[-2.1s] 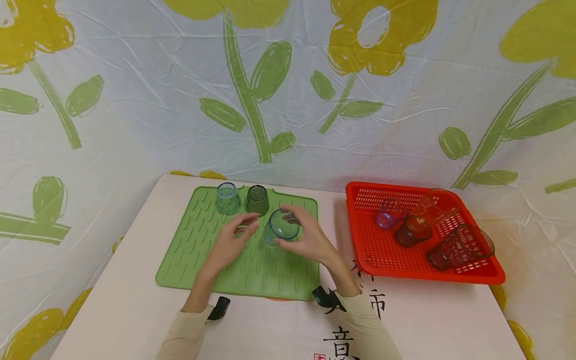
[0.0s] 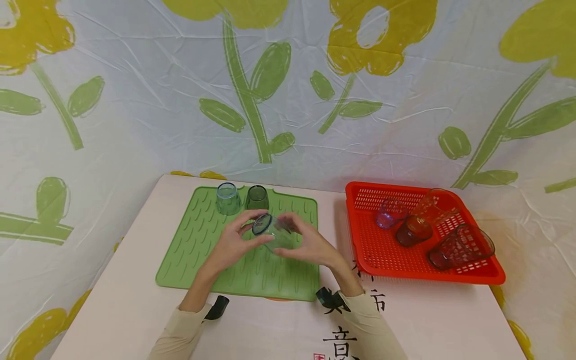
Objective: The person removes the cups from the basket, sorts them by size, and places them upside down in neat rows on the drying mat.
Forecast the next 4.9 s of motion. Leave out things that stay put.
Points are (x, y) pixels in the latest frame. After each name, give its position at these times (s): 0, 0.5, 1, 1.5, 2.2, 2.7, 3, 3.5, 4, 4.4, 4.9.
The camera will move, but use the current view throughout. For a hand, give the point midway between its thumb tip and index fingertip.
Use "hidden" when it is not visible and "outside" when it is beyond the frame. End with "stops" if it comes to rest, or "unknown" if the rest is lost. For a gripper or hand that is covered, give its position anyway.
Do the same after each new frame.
blue translucent cup: (272, 230) (271, 230) (269, 227) (263, 220) (245, 211) (234, 209) (234, 209) (227, 212) (219, 219) stops
left hand: (269, 226) (276, 229) (262, 221) (236, 221) (202, 228) (185, 231) (177, 235) stops
right hand: (276, 236) (269, 236) (268, 230) (261, 221) (245, 213) (233, 209) (230, 209) (224, 211) (216, 218) stops

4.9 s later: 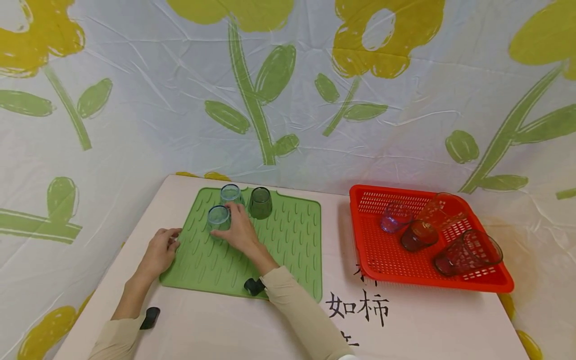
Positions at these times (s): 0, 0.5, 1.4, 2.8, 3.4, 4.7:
right hand: (217, 219) (218, 219) (228, 217) (300, 202) (347, 191) (390, 208)

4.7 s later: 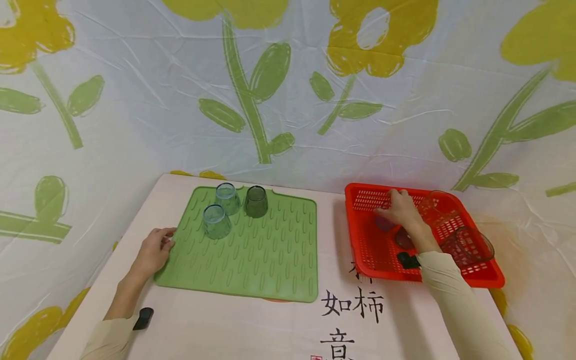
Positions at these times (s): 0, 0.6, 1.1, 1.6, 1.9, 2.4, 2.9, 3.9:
blue translucent cup: (386, 218) (386, 215) (389, 213) (392, 213) (391, 212) (386, 207) (366, 208) (323, 218)
left hand: (173, 238) (173, 238) (173, 238) (172, 238) (173, 238) (172, 238) (175, 237) (194, 224)
right hand: (384, 206) (388, 210) (390, 209) (394, 209) (393, 208) (387, 204) (366, 204) (322, 216)

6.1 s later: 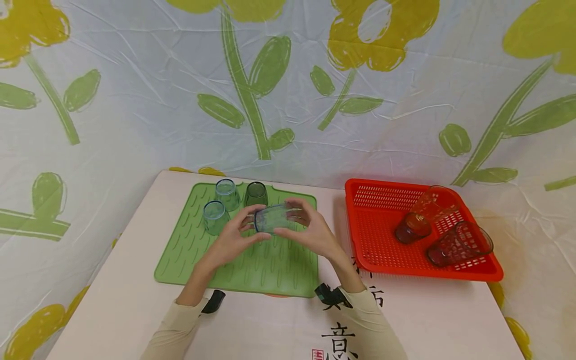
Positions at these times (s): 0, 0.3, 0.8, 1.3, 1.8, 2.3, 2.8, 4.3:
blue translucent cup: (274, 219) (274, 219) (271, 221) (269, 222) (269, 218) (259, 214) (252, 215) (246, 222)
left hand: (267, 222) (266, 219) (269, 217) (275, 222) (248, 212) (207, 209) (188, 215) (176, 234)
right hand: (281, 216) (281, 220) (274, 228) (267, 224) (267, 218) (259, 211) (250, 212) (244, 220)

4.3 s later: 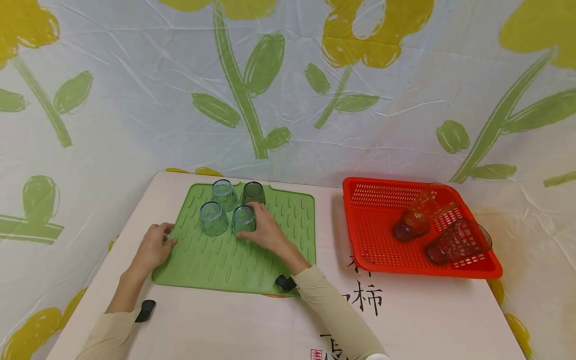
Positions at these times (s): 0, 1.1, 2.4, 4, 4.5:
smoky gray translucent cup: (410, 226) (410, 226) (410, 226) (405, 228) (395, 225)
right hand: (242, 220) (274, 211) (362, 193) (408, 225) (398, 223)

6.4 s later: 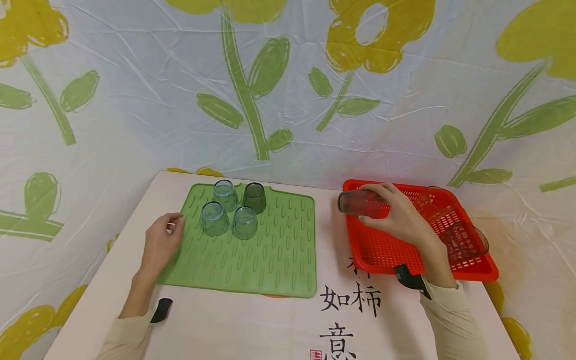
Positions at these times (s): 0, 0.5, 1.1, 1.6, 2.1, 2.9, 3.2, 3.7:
smoky gray translucent cup: (359, 203) (337, 208) (306, 216) (293, 217) (285, 216) (285, 221) stops
left hand: (181, 219) (196, 208) (243, 208) (278, 220) (282, 220) (282, 216) (287, 219) (261, 206)
right hand: (364, 204) (343, 209) (313, 217) (294, 216) (291, 213) (290, 224) (284, 223) (281, 221)

